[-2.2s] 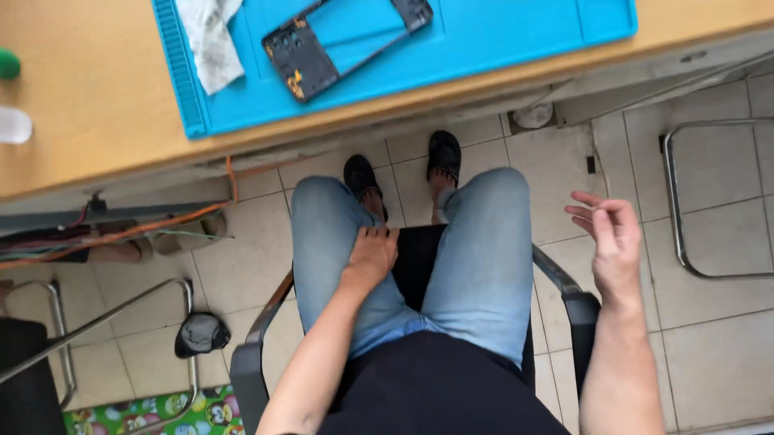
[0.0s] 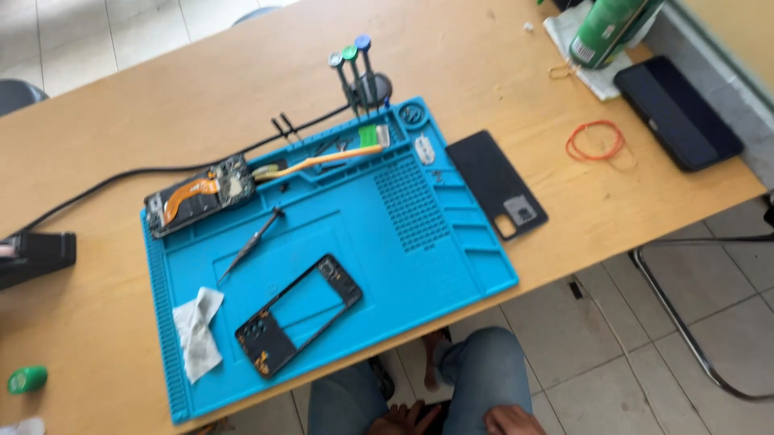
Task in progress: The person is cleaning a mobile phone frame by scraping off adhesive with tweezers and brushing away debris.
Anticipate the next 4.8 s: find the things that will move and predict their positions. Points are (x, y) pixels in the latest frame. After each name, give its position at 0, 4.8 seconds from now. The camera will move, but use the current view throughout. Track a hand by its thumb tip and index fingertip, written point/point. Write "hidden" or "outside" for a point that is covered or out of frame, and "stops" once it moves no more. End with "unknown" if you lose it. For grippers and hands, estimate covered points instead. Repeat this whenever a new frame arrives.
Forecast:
left hand: outside/(440, 415) (378, 420)/(395, 423)
right hand: (486, 420)/(491, 432) (632, 407)/(618, 394)

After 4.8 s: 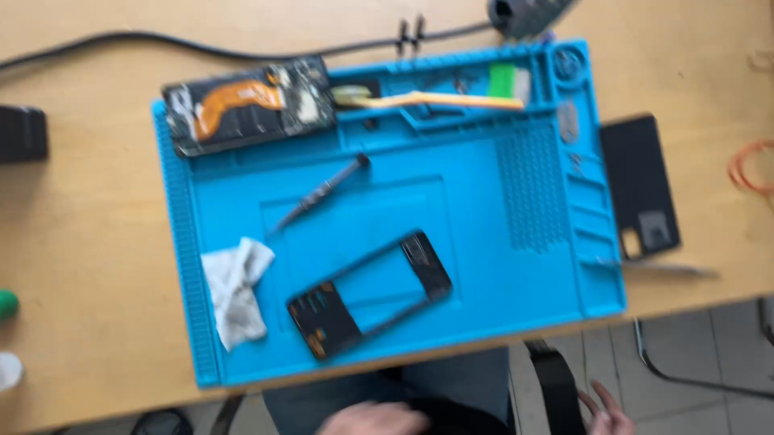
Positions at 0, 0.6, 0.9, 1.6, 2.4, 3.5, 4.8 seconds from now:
metal tweezers: (659, 267) (757, 336) (472, 401) (385, 416) outside outside outside
left hand: (421, 431)/(430, 426) (699, 303)/(689, 324) (445, 424)/(448, 397) outside/(369, 415) outside/(383, 420) outside outside
right hand: (607, 398)/(594, 381) (596, 416)/(592, 414) (533, 399)/(523, 398) (405, 424)/(397, 421) outside (414, 429)/(419, 430) outside

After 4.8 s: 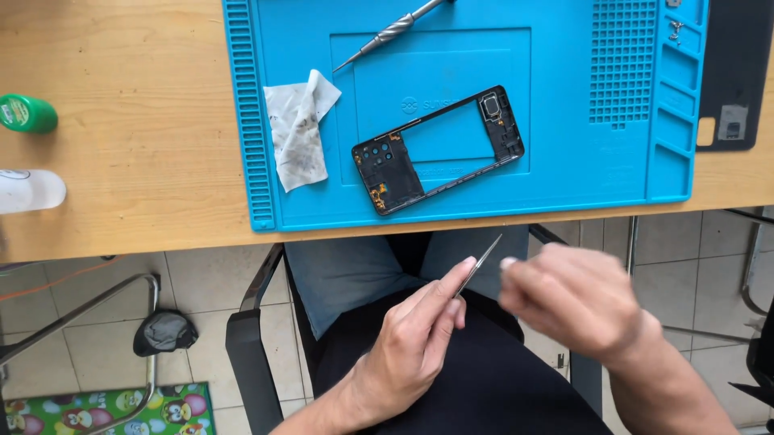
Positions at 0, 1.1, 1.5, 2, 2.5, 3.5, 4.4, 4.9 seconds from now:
metal tweezers: (469, 275) (451, 274) (452, 270) (456, 264) (459, 273) (467, 288) (460, 273) (455, 270)
left hand: (456, 304)/(468, 260) (447, 294)/(472, 275) (451, 291)/(456, 252) (449, 291)/(455, 248) (450, 296)/(462, 256) (463, 306)/(493, 304) (458, 292)/(472, 266) (458, 289)/(465, 250)
right hand: (503, 277)/(511, 268) (512, 213)/(515, 218) (495, 235)/(505, 243) (518, 208)/(523, 220) (523, 213)/(532, 229) (500, 278)/(511, 270) (518, 242)/(530, 254) (503, 250)/(509, 250)

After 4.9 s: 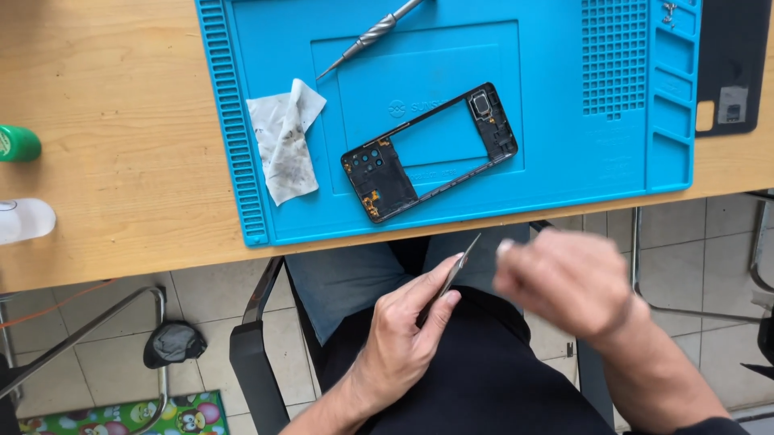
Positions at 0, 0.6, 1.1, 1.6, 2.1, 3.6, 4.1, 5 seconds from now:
left hand: (455, 295)/(460, 255) (458, 304)/(461, 264) (461, 310)/(464, 270) (454, 311)/(462, 272) (446, 304)/(450, 268) (451, 304)/(470, 288) (447, 296)/(464, 311) (448, 297)/(438, 337)
right hand: (498, 255)/(504, 255) (501, 238)/(508, 245) (500, 247)/(505, 254) (515, 259)/(523, 272) (501, 267)/(507, 263) (480, 294)/(486, 277) (503, 245)/(510, 254) (482, 274)/(483, 271)

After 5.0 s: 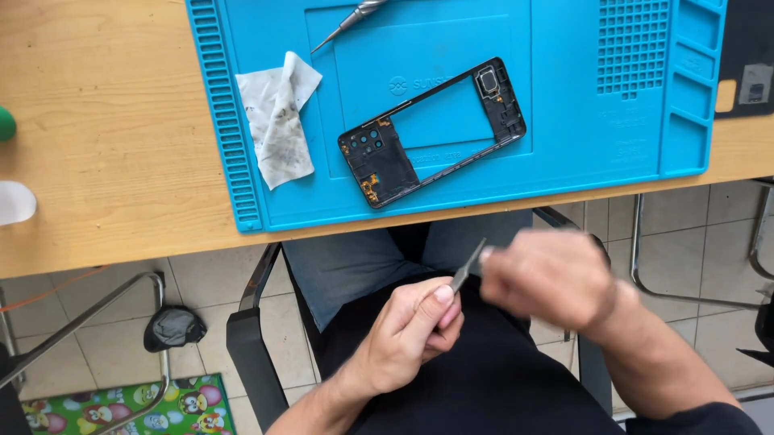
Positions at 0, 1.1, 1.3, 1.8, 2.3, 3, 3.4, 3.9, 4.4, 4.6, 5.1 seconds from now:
metal tweezers: (460, 278) (462, 280) (460, 276) (465, 272) (464, 281) (459, 285) (458, 288) (466, 285) (458, 296) stops
left hand: (451, 288)/(440, 329) (453, 299)/(450, 317) (449, 298)/(446, 310) (454, 293)/(464, 259) (455, 291)/(443, 330) (451, 293)/(436, 328) (448, 295)/(434, 333) (457, 294)/(440, 332) (467, 309)/(481, 293) (470, 318)/(478, 283) (471, 307)/(465, 282)
right hand: (487, 264)/(488, 261) (492, 279)/(503, 272) (516, 244)/(523, 257) (501, 265)/(510, 263) (490, 260)/(500, 260) (485, 272)/(491, 271) (496, 273)/(504, 277) (487, 278)/(498, 270) (540, 211)/(557, 170) (491, 293)/(477, 277) (484, 279)/(480, 270)

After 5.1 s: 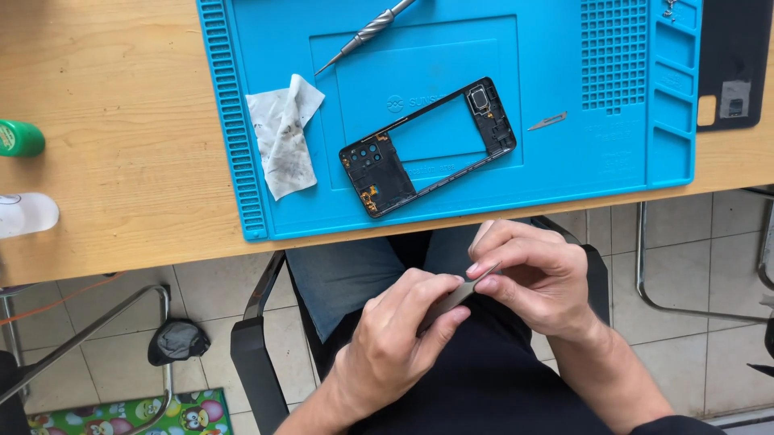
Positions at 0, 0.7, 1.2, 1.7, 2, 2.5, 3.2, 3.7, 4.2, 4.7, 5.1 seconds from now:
metal tweezers: (455, 297) (453, 285) (421, 287) (426, 280) (446, 285) (460, 291) (463, 285) (465, 285) (463, 282) (460, 281) (451, 283)
small scalpel blade: (547, 122) (547, 122) (551, 123) (589, 95) (539, 230) hidden hidden hidden hidden hidden hidden
left hand: (464, 309)/(458, 285) (442, 302)/(443, 283) (422, 301)/(414, 298) (430, 294)/(421, 297) (450, 295)/(443, 294) (459, 304)/(455, 298) (454, 294)/(453, 292) (444, 294)/(453, 299) (446, 298)/(451, 291) (448, 296)/(449, 292) (449, 303)/(443, 295)
right hand: (475, 283)/(472, 274) (483, 277)/(482, 266) (567, 127)/(570, 116) (593, 99)/(593, 107) (537, 226)/(537, 219) (513, 250)/(518, 254) (503, 242)/(513, 256) (517, 244)/(521, 261) (508, 246)/(520, 269) (498, 263)/(504, 267) (514, 235)/(521, 251)

